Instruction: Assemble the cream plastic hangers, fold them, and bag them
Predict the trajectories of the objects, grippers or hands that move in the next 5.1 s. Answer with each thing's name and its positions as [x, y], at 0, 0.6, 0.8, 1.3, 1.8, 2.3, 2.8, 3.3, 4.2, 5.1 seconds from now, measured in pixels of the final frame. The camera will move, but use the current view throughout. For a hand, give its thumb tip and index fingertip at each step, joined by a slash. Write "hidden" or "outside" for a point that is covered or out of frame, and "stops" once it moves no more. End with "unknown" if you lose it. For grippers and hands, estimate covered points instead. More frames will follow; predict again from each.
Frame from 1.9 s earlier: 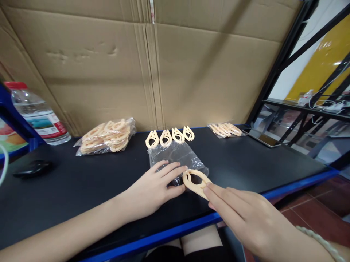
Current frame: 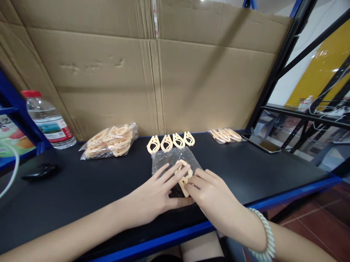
cream folded plastic hanger: [184, 177] [184, 175] [184, 176] [182, 170] [189, 163] [187, 156] [179, 164] stops
cream folded plastic hanger: [189, 139] [189, 139] [189, 139] [189, 139] [189, 139] [189, 139] [189, 139] [197, 143] [199, 186] [162, 172]
clear plastic bag: [175, 170] [176, 174] [177, 174] [178, 174] [181, 171] [179, 170] [185, 176] [183, 179] [175, 178] [174, 177]
left hand: [173, 196]/[198, 200] [169, 187]/[183, 191] [174, 190]/[182, 192] [173, 183]/[179, 185] [169, 196]/[183, 183] [171, 197]/[182, 178] [179, 202]/[186, 182] [167, 202]/[176, 189] [162, 205]/[168, 185] [159, 212]/[165, 181]
right hand: [189, 187]/[188, 193] [194, 192]/[187, 189] [205, 191]/[202, 191] [188, 196]/[181, 186] [189, 187]/[182, 174] [185, 183]/[184, 164] [198, 134]/[187, 131] [204, 143]/[197, 142] [229, 186]/[214, 177] [169, 194]/[162, 187]

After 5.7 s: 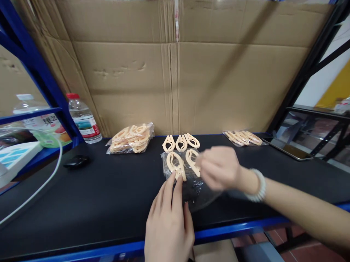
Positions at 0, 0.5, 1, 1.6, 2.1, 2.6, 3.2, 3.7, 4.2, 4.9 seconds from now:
cream folded plastic hanger: [192, 141] [195, 142] [218, 148] [208, 203] [196, 162] stops
cream folded plastic hanger: [181, 143] [181, 143] [181, 143] [181, 143] [181, 143] [181, 143] [189, 144] [219, 145] [201, 187] [173, 165]
left hand: [181, 202]/[183, 177] [179, 203]/[183, 178] [182, 203]/[185, 178] [179, 208]/[187, 177] [176, 211]/[186, 177] [175, 215]/[187, 178] [174, 217]/[185, 179] [175, 215]/[186, 179] stops
right hand: [198, 163]/[197, 167] [197, 139]/[191, 138] [231, 148]/[226, 150] [231, 237]/[223, 242] [197, 181]/[190, 173] [191, 145]/[187, 145] [196, 143]/[191, 144] [229, 136]/[225, 137] [227, 217]/[211, 207] [190, 190]/[180, 185]

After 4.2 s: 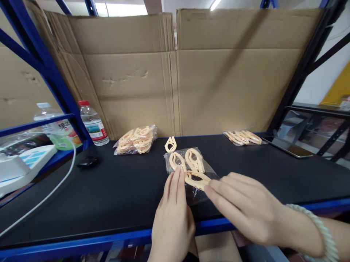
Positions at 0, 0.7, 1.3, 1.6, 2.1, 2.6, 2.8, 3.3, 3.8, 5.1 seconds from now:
cream folded plastic hanger: [199, 180] [175, 163] [176, 163] [176, 163] [176, 163] [176, 163] [176, 163] [176, 163] [176, 167] [181, 191]
cream folded plastic hanger: [171, 144] [171, 144] [171, 146] [176, 143] [220, 153] [198, 170] [194, 161] [193, 161] [194, 163] [205, 188]
clear plastic bag: [191, 172] [188, 173] [193, 178] [192, 177] [193, 178] [191, 175] [189, 174] [190, 176] [189, 171] [194, 194]
left hand: [179, 206]/[185, 171] [177, 206]/[184, 172] [178, 206]/[186, 173] [179, 205]/[187, 173] [179, 203]/[187, 172] [179, 204]/[187, 171] [179, 203]/[187, 171] [175, 200]/[182, 178] [169, 192]/[173, 195] [171, 219]/[176, 214]
right hand: [220, 204]/[208, 197] [191, 186]/[182, 182] [177, 143]/[167, 143] [184, 142]/[182, 143] [236, 150]/[228, 144] [202, 189]/[195, 182] [193, 179]/[187, 170] [209, 171]/[199, 171] [217, 177]/[218, 180] [228, 198]/[210, 194]

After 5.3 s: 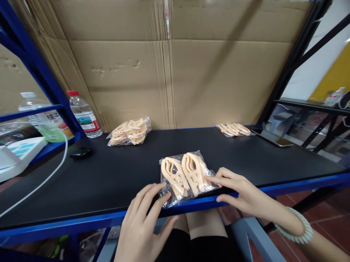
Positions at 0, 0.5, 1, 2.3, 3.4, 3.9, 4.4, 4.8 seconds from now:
cream folded plastic hanger: [174, 176] [181, 182] [194, 146] hidden hidden hidden hidden hidden
cream folded plastic hanger: [195, 172] [205, 178] [217, 141] hidden hidden hidden hidden hidden
clear plastic bag: [186, 178] [196, 183] [208, 140] [232, 124] stops
clear bag filled with cream hangers: [130, 128] [130, 128] [130, 128] [130, 128] [129, 129] [129, 128] [129, 121] [151, 118]
left hand: [170, 208]/[172, 195] [169, 208]/[179, 210] [184, 128]/[186, 134] [218, 117]/[215, 119] [122, 125]/[120, 126] [124, 126]/[122, 127] [122, 118]/[120, 118] [147, 128]/[145, 118]
right hand: [216, 195]/[203, 178] [230, 191]/[222, 189] [225, 121]/[224, 127] [238, 112]/[241, 111] [133, 120]/[135, 122] unknown

